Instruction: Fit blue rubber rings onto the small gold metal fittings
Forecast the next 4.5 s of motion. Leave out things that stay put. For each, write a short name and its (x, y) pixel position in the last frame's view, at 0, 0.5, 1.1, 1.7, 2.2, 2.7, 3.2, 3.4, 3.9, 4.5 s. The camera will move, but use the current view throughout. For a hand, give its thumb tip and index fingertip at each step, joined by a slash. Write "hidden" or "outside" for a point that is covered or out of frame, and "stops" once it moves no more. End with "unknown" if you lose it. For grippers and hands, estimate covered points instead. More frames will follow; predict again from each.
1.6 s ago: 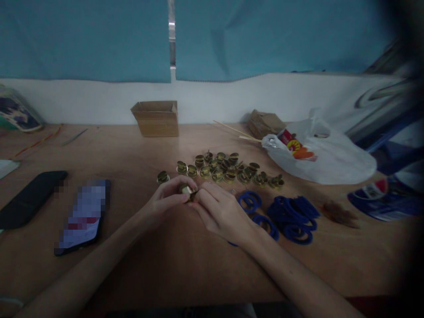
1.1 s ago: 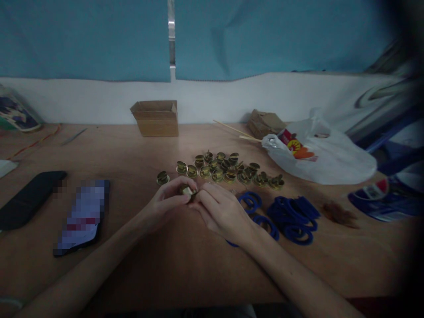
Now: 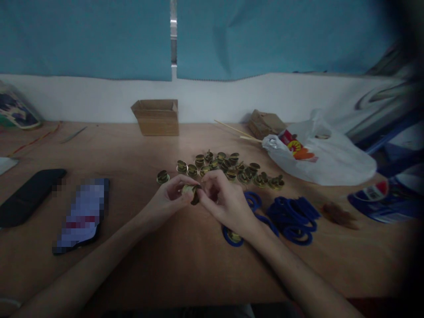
small gold metal fitting: (191, 193) (191, 196) (194, 190) (189, 185) (191, 190) (189, 188) (172, 169) (180, 173) (192, 184) (195, 187)
blue rubber ring: (251, 200) (251, 200) (251, 200) (251, 200) (251, 200) (251, 200) (251, 200) (251, 200) (245, 208) (211, 176)
left hand: (195, 192)/(198, 188) (199, 204)/(199, 179) (198, 200)/(199, 179) (193, 194)/(194, 178) (195, 197)/(191, 181) (195, 194)/(189, 177) (176, 176)/(172, 160) (183, 181)/(178, 166) (194, 193)/(191, 178) (192, 181)/(197, 180)
right hand: (201, 192)/(203, 184) (200, 194)/(203, 189) (201, 184)/(206, 191) (217, 173)/(217, 178) (210, 179)/(211, 184) (213, 177)/(214, 183) (227, 170)/(224, 174) (239, 172)/(234, 171) (255, 208)/(239, 195) (210, 180)/(212, 169)

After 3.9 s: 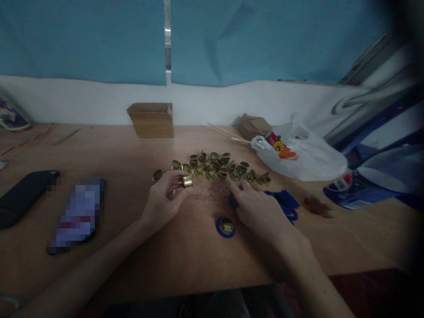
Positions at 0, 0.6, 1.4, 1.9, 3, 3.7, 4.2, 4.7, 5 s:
small gold metal fitting: (187, 181) (189, 184) (189, 180) (190, 181) (191, 186) (192, 190) (191, 190) (191, 181) (190, 180)
blue rubber ring: (235, 201) (202, 168) (189, 178) (191, 179) (192, 183) (193, 187) (191, 187) (190, 178) (190, 178)
left hand: (189, 189)/(186, 175) (187, 177)/(192, 177) (186, 177)/(195, 180) (184, 180)/(191, 175) (187, 183)/(195, 177) (188, 183)/(197, 182) (189, 181)/(195, 184) (192, 186)/(193, 175) (191, 186)/(191, 172)
right hand: (245, 203)/(231, 191) (203, 176)/(205, 166) (192, 189)/(190, 172) (192, 190)/(190, 173) (198, 186)/(189, 177) (200, 182)/(193, 181) (197, 181)/(194, 179) (197, 184)/(192, 179) (196, 183)/(190, 178)

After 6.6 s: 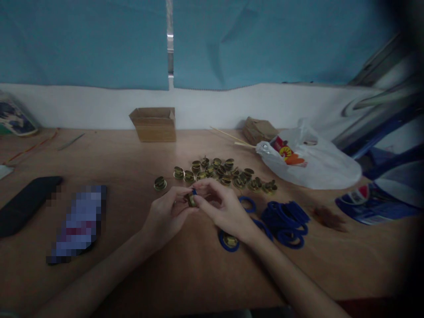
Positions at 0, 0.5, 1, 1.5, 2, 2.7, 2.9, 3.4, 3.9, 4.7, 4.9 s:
small gold metal fitting: (191, 200) (190, 199) (192, 202) (190, 192) (188, 198) (191, 207) (192, 217) (187, 226) (191, 257) (213, 246) (213, 246)
blue rubber ring: (194, 194) (194, 195) (197, 201) (190, 196) (188, 198) (193, 207) (194, 217) (189, 225) (193, 256) (213, 248) (213, 248)
left hand: (193, 207)/(191, 193) (187, 205)/(188, 196) (191, 210)/(191, 199) (191, 198)/(197, 186) (195, 207)/(191, 192) (198, 217)/(196, 204) (201, 223)/(196, 214) (196, 223)/(190, 219) (203, 260)/(196, 247) (193, 211)/(196, 210) (178, 192)/(174, 184)
right hand: (195, 197)/(193, 189) (194, 201)/(190, 189) (194, 200)/(197, 194) (216, 183)/(218, 193) (215, 194)/(213, 196) (212, 189)/(211, 195) (211, 190)/(211, 197) (211, 191)/(210, 197) (205, 196)/(205, 204) (231, 185)/(231, 192) (224, 203)/(221, 200)

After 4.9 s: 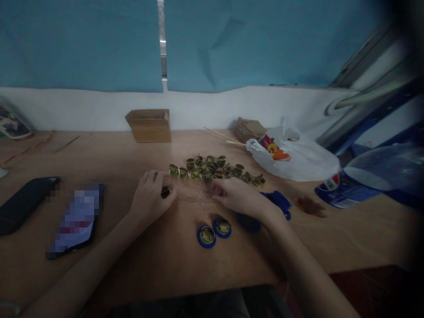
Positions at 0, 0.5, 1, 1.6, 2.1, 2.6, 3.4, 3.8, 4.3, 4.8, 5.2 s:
small gold metal fitting: (166, 191) (179, 195) (183, 195) (185, 197) (181, 192) (189, 191) (187, 189) (186, 187) (183, 184) (183, 187) (182, 189)
blue rubber ring: (237, 195) (237, 195) (237, 195) (215, 188) (193, 180) (189, 191) (186, 188) (185, 187) (182, 183) (183, 186) (182, 188)
left hand: (173, 187)/(170, 180) (183, 198)/(183, 190) (184, 199)/(187, 192) (193, 205)/(190, 195) (191, 200)/(186, 187) (190, 199)/(193, 183) (185, 190)/(189, 178) (184, 190)/(185, 177) (180, 184)/(184, 177) (180, 181)/(185, 183) (181, 181)/(182, 186)
right hand: (216, 196)/(214, 194) (206, 190)/(206, 189) (220, 168)/(219, 173) (236, 194)/(230, 195) (199, 177)/(198, 181) (192, 184)/(197, 190) (190, 180)/(194, 186) (189, 181)/(192, 185) (189, 182)/(188, 189) (191, 186)/(189, 192) (190, 188)/(188, 194)

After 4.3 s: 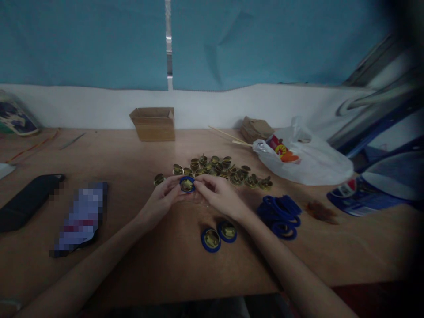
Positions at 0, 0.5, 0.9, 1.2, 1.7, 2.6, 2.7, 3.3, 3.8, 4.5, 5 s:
left hand: (185, 185)/(188, 177) (185, 182)/(190, 184) (186, 182)/(187, 188) (187, 183)/(185, 193) (184, 180)/(187, 188) (180, 180)/(182, 187) (181, 180)/(183, 186) (189, 188)/(187, 174) (192, 193)/(189, 180) (194, 196)/(191, 182) (194, 196)/(190, 181)
right hand: (194, 183)/(193, 190) (196, 188)/(193, 193) (195, 189)/(193, 196) (198, 192)/(197, 199) (193, 190)/(189, 196) (189, 189)/(187, 196) (190, 188)/(187, 195) (205, 178)/(199, 173) (207, 201)/(211, 192) (209, 191)/(210, 195) (204, 179)/(205, 180)

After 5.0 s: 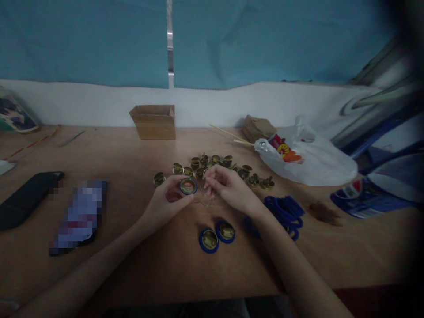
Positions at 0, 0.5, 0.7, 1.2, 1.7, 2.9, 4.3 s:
small gold metal fitting: (188, 186) (190, 188) (190, 190) (190, 194) (192, 194) (185, 196) (193, 225)
blue rubber ring: (188, 186) (190, 188) (190, 190) (188, 194) (190, 195) (187, 196) (193, 227)
left hand: (194, 196)/(190, 181) (195, 198)/(192, 182) (196, 199)/(192, 184) (198, 203)/(189, 190) (197, 205)/(191, 190) (194, 203)/(190, 192) (166, 181)/(161, 177)
right hand: (205, 178)/(206, 179) (201, 179)/(203, 185) (201, 179)/(203, 183) (201, 175)/(203, 185) (200, 175)/(204, 186) (208, 167)/(208, 178) (204, 170)/(212, 177)

